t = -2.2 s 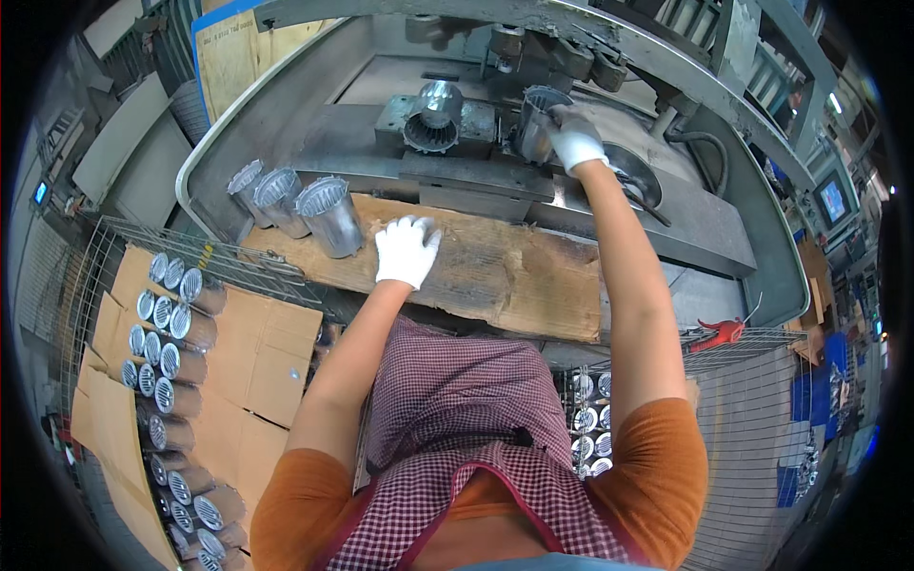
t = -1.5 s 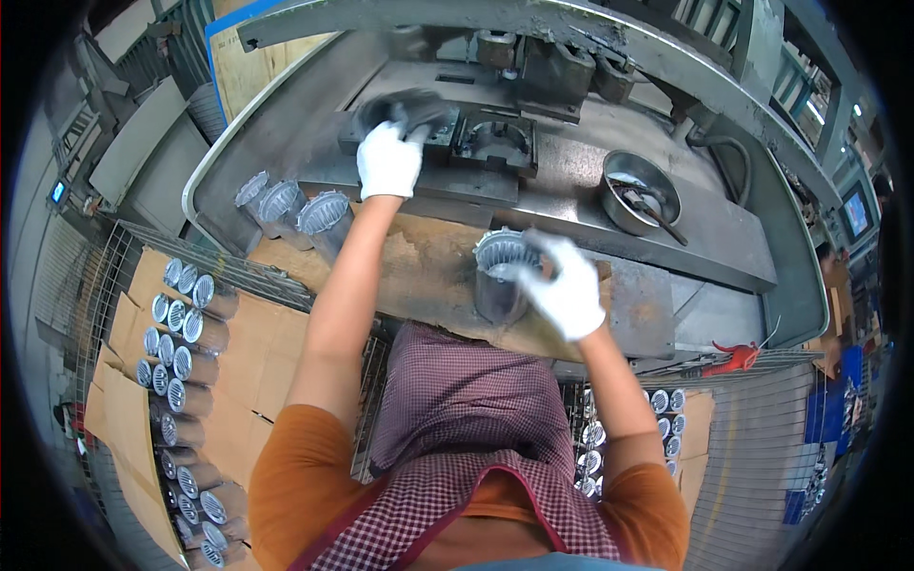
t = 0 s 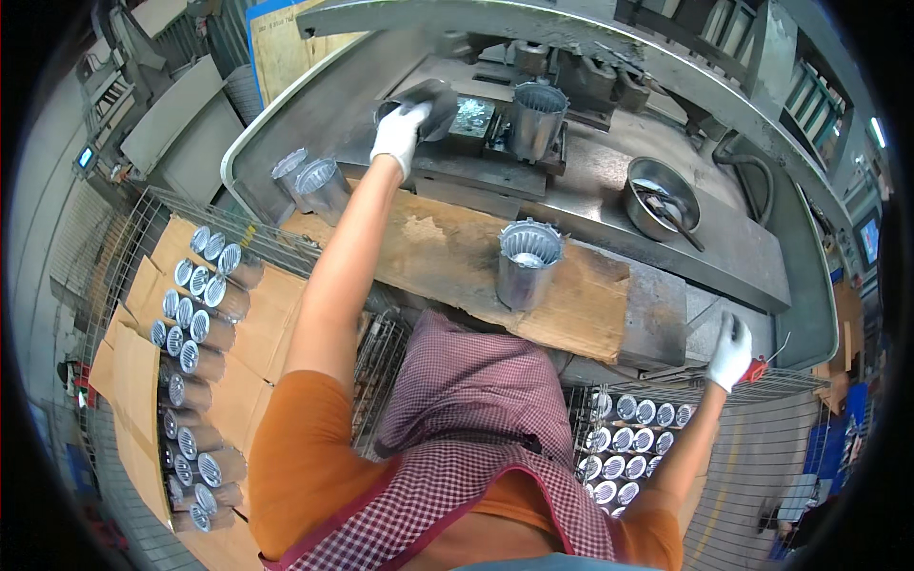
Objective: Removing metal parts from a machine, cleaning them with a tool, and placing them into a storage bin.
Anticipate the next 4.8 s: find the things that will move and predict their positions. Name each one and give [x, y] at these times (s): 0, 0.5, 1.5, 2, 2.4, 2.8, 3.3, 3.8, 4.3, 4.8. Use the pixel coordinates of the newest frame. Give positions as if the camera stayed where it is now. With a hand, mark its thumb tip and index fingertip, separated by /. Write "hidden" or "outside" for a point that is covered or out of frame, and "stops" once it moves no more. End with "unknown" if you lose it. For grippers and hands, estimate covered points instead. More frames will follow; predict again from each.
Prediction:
ribbed metal cup: [527, 264] [527, 264] [593, 288] [573, 287] [568, 294] [536, 275] [512, 263] stops
red air blow gun: [753, 370] [753, 370] [610, 351] [602, 345] [584, 355] [716, 340] [746, 370] stops
left hand: [425, 107]/[428, 104] [461, 134]/[430, 122] [593, 312]/[613, 281] [574, 313]/[586, 276] [565, 316]/[576, 284] [544, 310]/[532, 259] [430, 213]/[408, 195] [436, 224]/[424, 215] [450, 233]/[439, 224] [452, 234]/[440, 227]
right hand: [728, 316]/[733, 317] [738, 336]/[756, 342] [593, 359]/[604, 348] [587, 357]/[610, 357] [564, 368]/[588, 367] [698, 336]/[710, 329] [742, 354]/[771, 366] [705, 317]/[699, 331] [693, 255]/[726, 252] [663, 228]/[669, 220]

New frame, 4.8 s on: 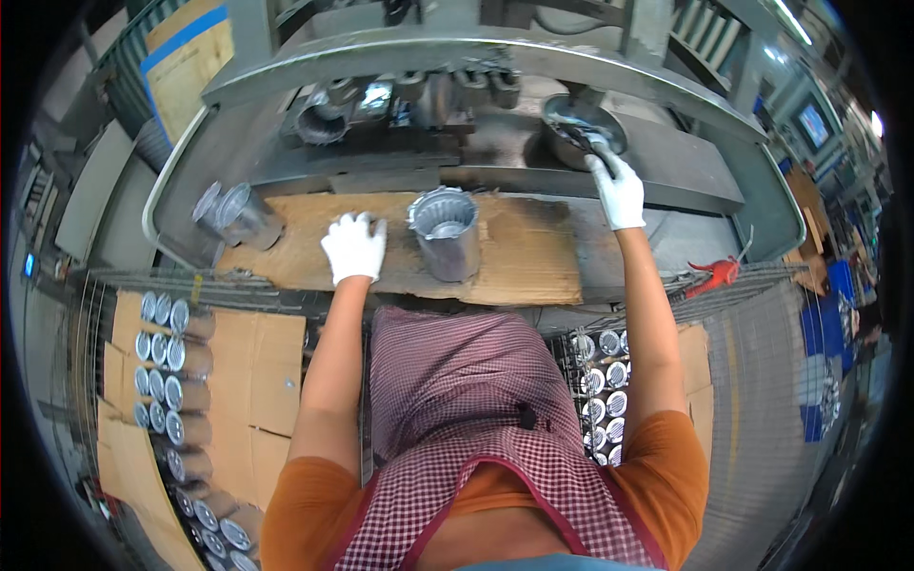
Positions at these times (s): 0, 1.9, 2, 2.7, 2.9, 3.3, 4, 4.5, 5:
ribbed metal cup: [446, 233] [625, 362] [615, 366] [660, 485] [653, 485] [640, 487] [686, 474] stops
left hand: [381, 224]/[368, 221] [591, 396]/[609, 331] [592, 391]/[614, 321] [638, 252]/[622, 219] [632, 251]/[622, 226] [630, 253]/[621, 230] [666, 287]/[655, 268] [415, 249]/[407, 248] [361, 208]/[350, 209]
right hand: [591, 157]/[595, 148] [650, 368]/[608, 333] [648, 372]/[612, 347] [661, 479]/[674, 495] [657, 480]/[670, 494] [638, 479]/[638, 484] [688, 294]/[699, 290] [679, 239]/[683, 237] [690, 223]/[691, 217]

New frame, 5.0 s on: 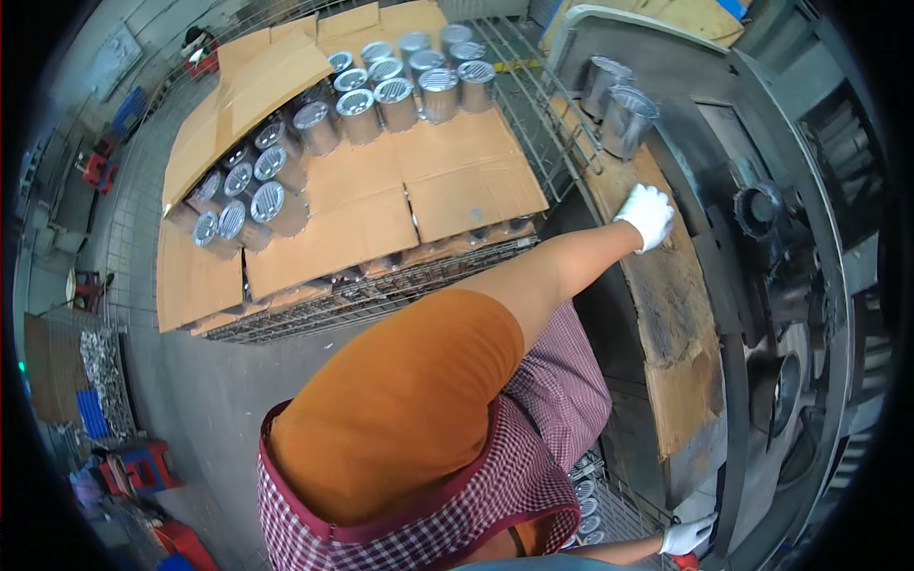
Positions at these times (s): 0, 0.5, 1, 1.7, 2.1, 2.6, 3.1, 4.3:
left hand: [670, 227]/[662, 216] [673, 226]/[670, 210] [671, 232]/[666, 216] [675, 228]/[667, 213] [668, 233]/[663, 220] [654, 199]/[652, 176] [661, 193]/[658, 169] [666, 214]/[675, 187]
right hand: [716, 519]/[718, 517] [717, 517]/[722, 515] [716, 518]/[721, 516] [716, 518]/[721, 516] [695, 540]/[704, 537] [714, 503]/[706, 508] [714, 503]/[704, 504] [701, 514]/[700, 516]

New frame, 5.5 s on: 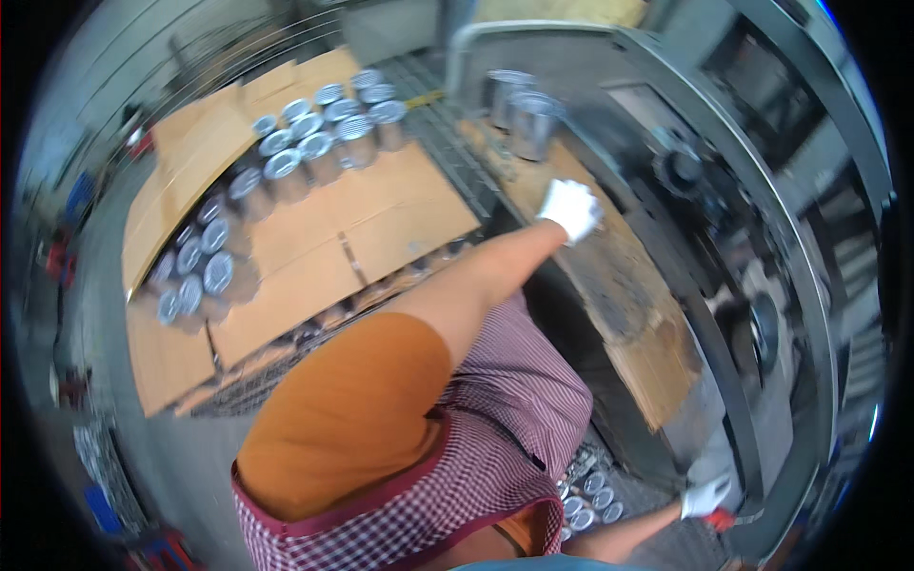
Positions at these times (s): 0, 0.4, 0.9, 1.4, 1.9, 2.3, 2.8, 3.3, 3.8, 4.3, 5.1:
ribbed metal cup: [736, 241] [736, 241] [736, 241] [736, 241] [736, 241] [736, 241] [736, 241] [742, 237] [662, 298] stops
ribbed metal cup: [683, 168] [683, 168] [683, 168] [683, 168] [683, 168] [683, 168] [683, 168] [689, 164] [715, 172] [735, 199] [725, 211]
ribbed metal cup: [533, 126] [533, 126] [533, 126] [533, 126] [533, 126] [533, 126] [533, 126] [533, 126] [533, 126] [533, 126] [588, 123]
left hand: [599, 211]/[590, 205] [595, 202]/[591, 183] [591, 202]/[597, 174] [586, 208]/[578, 196] [579, 219]/[574, 205] [585, 206]/[580, 187] [588, 211]/[583, 189] [685, 203]/[672, 184] [704, 196]/[695, 182] [710, 206]/[710, 187] [579, 86]/[586, 98]
right hand: [727, 476]/[730, 478] [721, 472]/[721, 472] [723, 470]/[719, 473] [722, 469]/[719, 471] [706, 484]/[704, 485] [720, 470]/[717, 471] [732, 459]/[732, 465] [743, 232]/[750, 237] [655, 302]/[666, 303] [694, 221]/[704, 237] [721, 319]/[723, 329]

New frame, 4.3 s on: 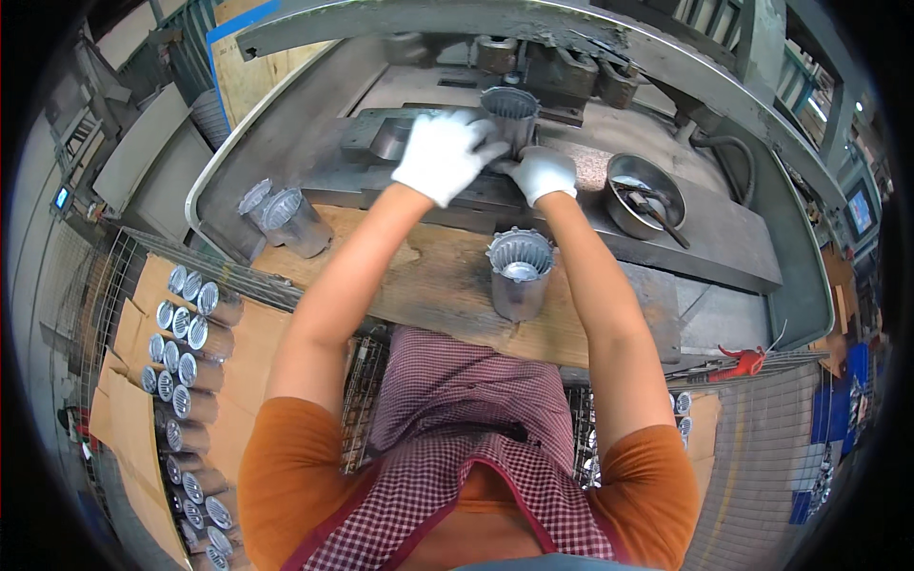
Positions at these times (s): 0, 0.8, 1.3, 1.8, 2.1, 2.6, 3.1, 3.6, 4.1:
ribbed metal cup: [520, 273] [520, 273] [520, 273] [520, 273] [520, 273] [596, 298] [580, 300] [574, 308] [509, 277]
ribbed metal cup: [297, 223] [333, 181] [389, 129] [384, 132] [382, 136] [387, 129] stops
red air blow gun: [741, 364] [741, 364] [741, 364] [751, 355] [760, 361] [638, 355] [609, 349] [595, 368] [748, 333]
left hand: [488, 150]/[477, 131] [302, 156]/[319, 157] [425, 147]/[400, 137] [426, 137]/[403, 143] [428, 147]/[398, 146] [602, 313]/[610, 267] [579, 327]/[588, 282] [568, 328]/[574, 289] [501, 274]/[480, 234]
right hand: [495, 167]/[520, 165] [591, 228]/[603, 229] [702, 338]/[716, 330] [740, 336]/[753, 344] [754, 344]/[759, 354] [617, 360]/[621, 358] [589, 356]/[602, 344] [572, 376]/[590, 365] [727, 323]/[735, 319]

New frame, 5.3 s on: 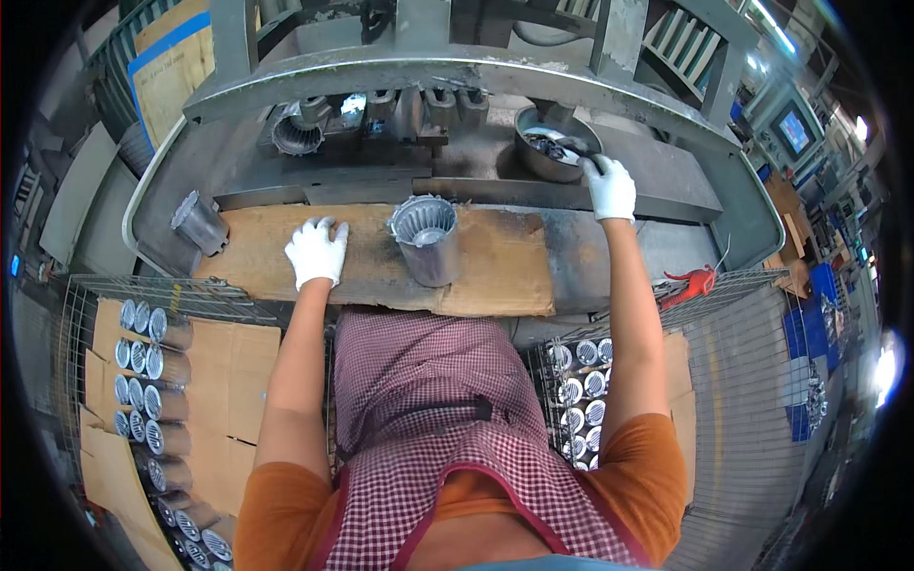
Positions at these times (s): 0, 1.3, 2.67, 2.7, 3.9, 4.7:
ribbed metal cup: [426, 240] [426, 240] [615, 362] [614, 367] [636, 474] hidden
dark-handled brush: [574, 153] [465, 62] [597, 161] [597, 161] hidden hidden
left hand: [343, 228]/[328, 223] [340, 224]/[332, 222] [618, 347]/[644, 274] [628, 331]/[645, 267] [616, 265]/[611, 259] [658, 298]/[642, 292]
right hand: [584, 161]/[594, 160] [484, 79]/[492, 77] [658, 375]/[639, 348] [659, 387]/[640, 366] [649, 460]/[656, 468] [670, 305]/[692, 294]

